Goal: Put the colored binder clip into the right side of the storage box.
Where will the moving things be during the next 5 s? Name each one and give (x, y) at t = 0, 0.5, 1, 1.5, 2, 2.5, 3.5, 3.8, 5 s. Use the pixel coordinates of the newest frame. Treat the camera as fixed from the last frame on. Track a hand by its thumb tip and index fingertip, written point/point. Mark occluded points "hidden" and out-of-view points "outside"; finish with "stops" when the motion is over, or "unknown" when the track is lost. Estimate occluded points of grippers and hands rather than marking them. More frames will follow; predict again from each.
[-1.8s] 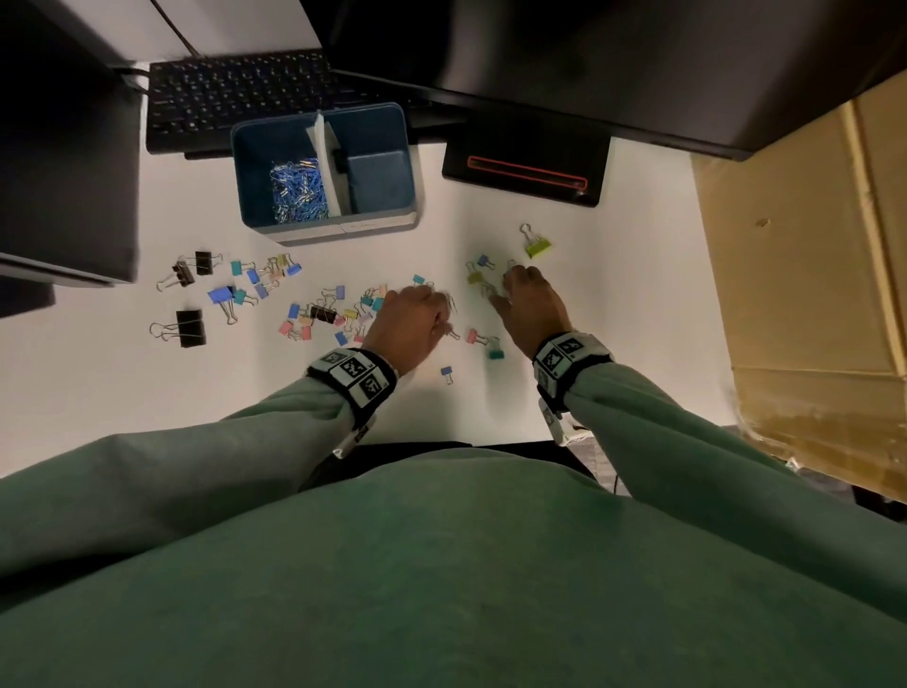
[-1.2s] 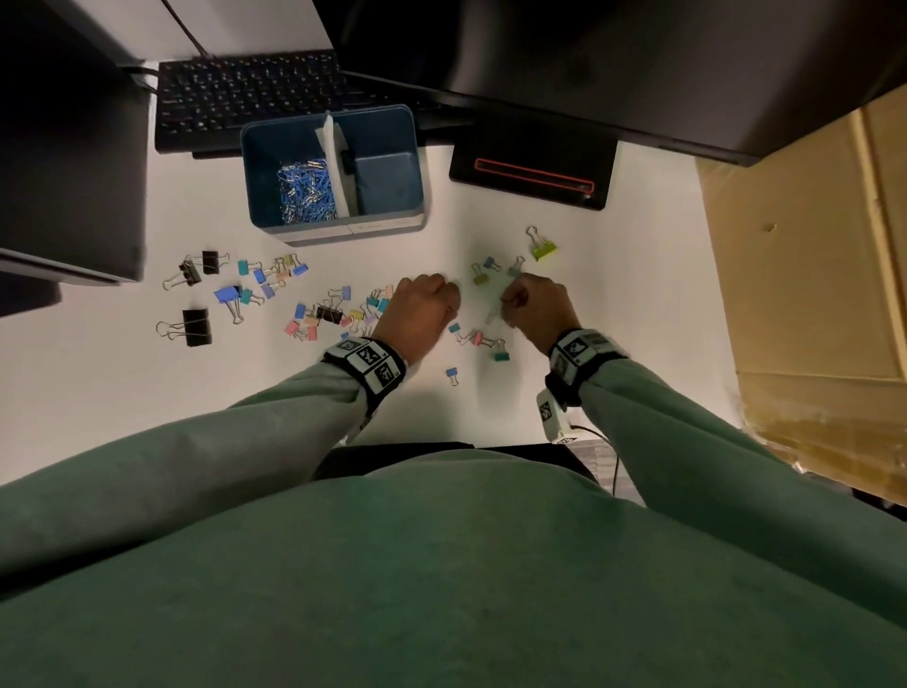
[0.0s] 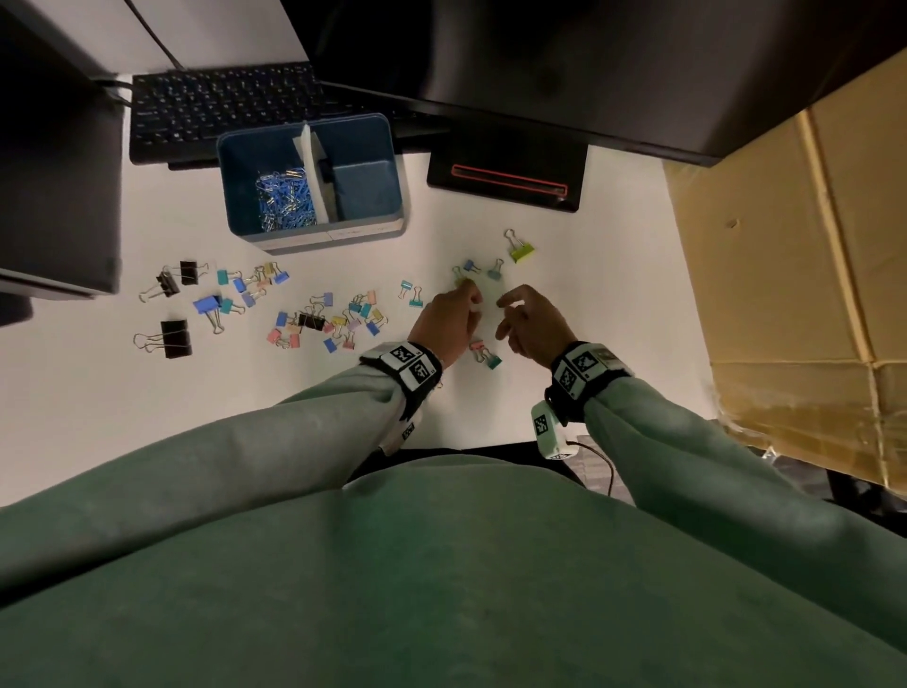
large black binder clip: (174, 338) (174, 338) (189, 333) (203, 329) (215, 325) (217, 334) (217, 329) (282, 320) hidden
large blue binder clip: (207, 304) (207, 304) (207, 304) (207, 304) (207, 304) (207, 304) (207, 304) (273, 298) (264, 282)
left hand: (477, 314)/(475, 304) (472, 313)/(466, 310) (266, 182)/(273, 185) (179, 292)/(148, 269) (215, 338)/(214, 317) (317, 330)/(317, 308) (245, 332)/(204, 305) (289, 344)/(269, 305) (236, 287)/(198, 260)
right hand: (513, 314)/(503, 311) (501, 313)/(499, 329) (301, 170)/(288, 188) (419, 212)/(400, 206) (345, 209)/(329, 206) (279, 190)/(269, 189) (538, 285)/(563, 271) (462, 337)/(498, 290) (465, 212)/(478, 193)

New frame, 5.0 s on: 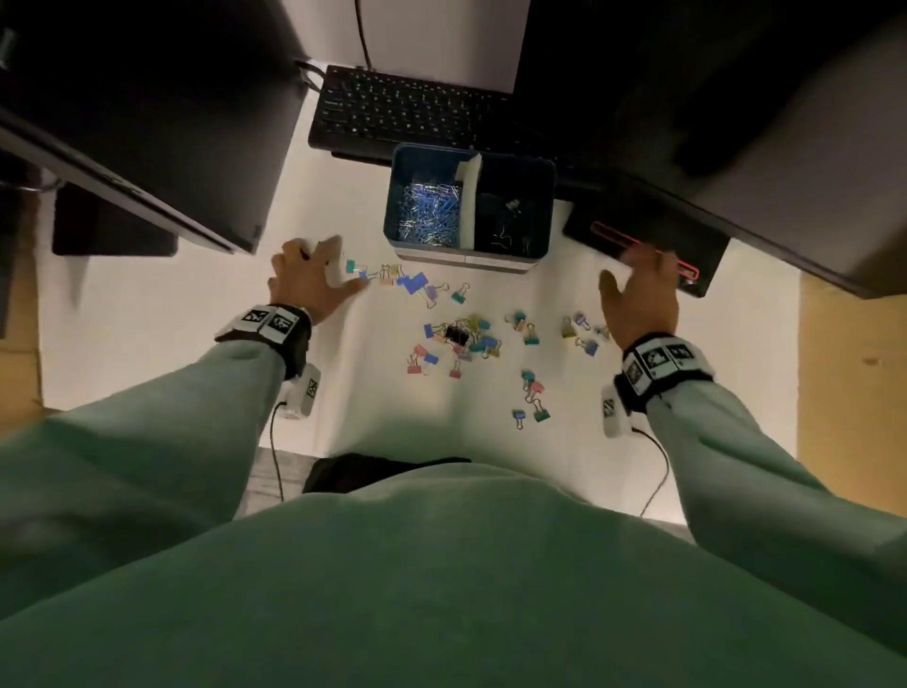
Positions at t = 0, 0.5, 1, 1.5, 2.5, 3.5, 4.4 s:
lime green binder clip: hidden hidden (560, 271) (500, 211) stops
black binder clip: (456, 335) (456, 335) (456, 335) (461, 339) (420, 344) hidden hidden
large blue binder clip: (415, 282) (415, 282) (415, 282) (415, 282) (415, 282) (448, 332) (474, 331)
left hand: (362, 280)/(334, 245) (409, 318)/(415, 296) (418, 340)/(413, 308) (417, 346)/(410, 342) (429, 303)/(426, 263) (433, 352)/(436, 320) (471, 314)/(472, 270)
right hand: (602, 274)/(620, 259) (516, 346)/(515, 319) (550, 283)/(553, 263) (464, 353)/(465, 298) (510, 221)/(511, 205) (501, 356)/(505, 335) (538, 304)/(542, 298)

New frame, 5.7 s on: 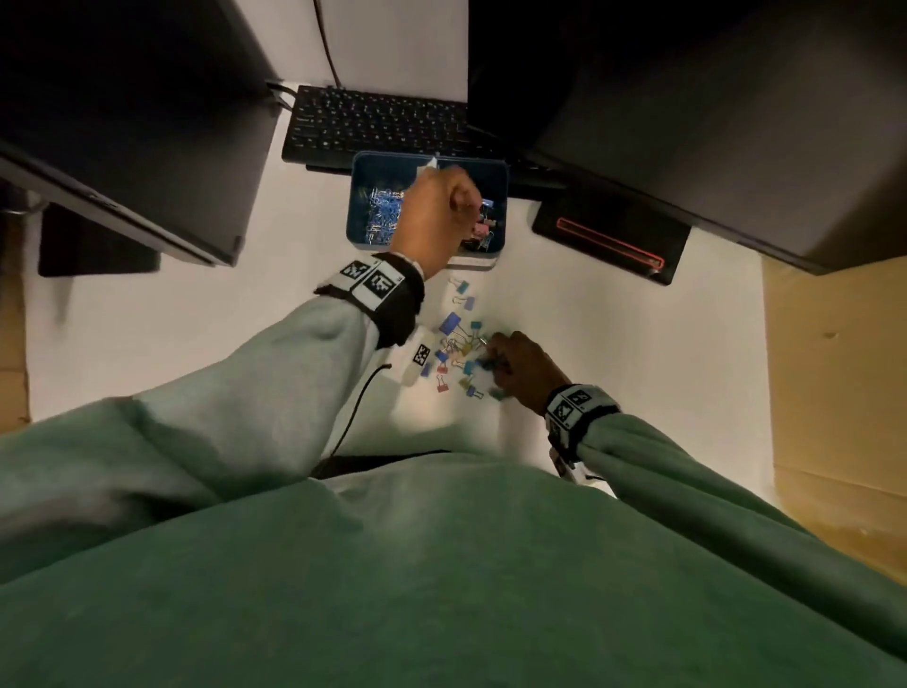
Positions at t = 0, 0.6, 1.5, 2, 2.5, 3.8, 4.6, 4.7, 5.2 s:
left hand: (471, 214)/(476, 213) (457, 355)/(465, 326) (472, 350)/(479, 292) (458, 330)/(466, 327) (468, 268)/(469, 258) (454, 214)/(454, 205) (448, 353)/(453, 337) (447, 354)/(450, 340) (467, 231)/(468, 227)
right hand: (495, 374)/(490, 358) (515, 367)/(512, 352) (504, 368)/(514, 339) (504, 362)/(502, 355) (475, 228)/(468, 218) (471, 214)/(479, 204) (474, 378)/(477, 350) (476, 377)/(480, 349) (491, 372)/(493, 355)

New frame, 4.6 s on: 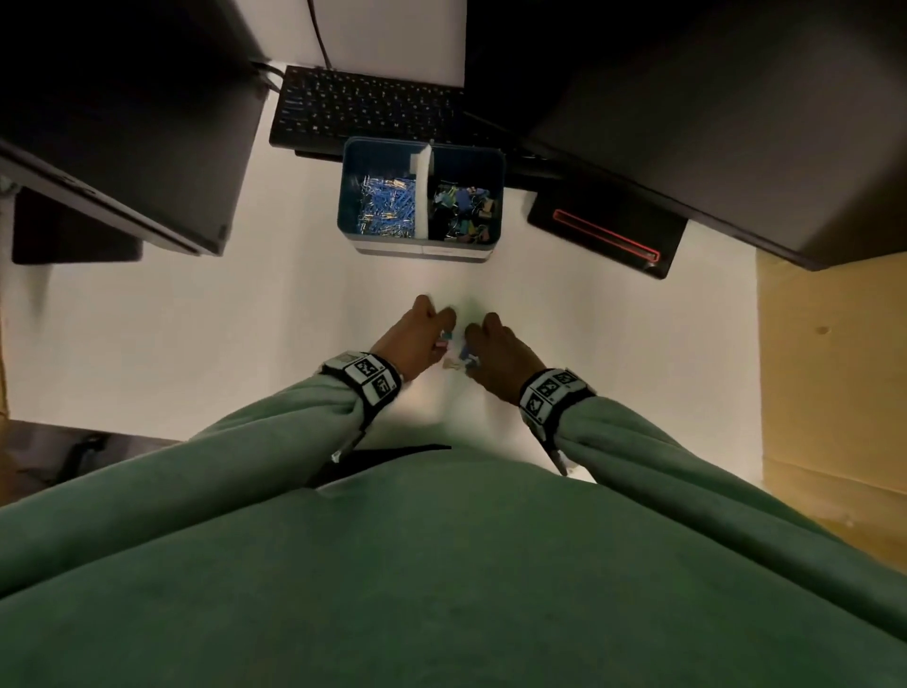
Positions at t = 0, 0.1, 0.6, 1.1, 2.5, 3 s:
left hand: (442, 347)/(447, 330) (441, 347)/(444, 333) (463, 222)/(463, 218) (440, 344)/(439, 330) (423, 346)/(422, 345) (414, 342)/(417, 343)
right hand: (468, 371)/(471, 343) (470, 370)/(474, 343) (485, 366)/(487, 349) (493, 220)/(493, 213) (477, 329)/(488, 342) (455, 367)/(462, 352)

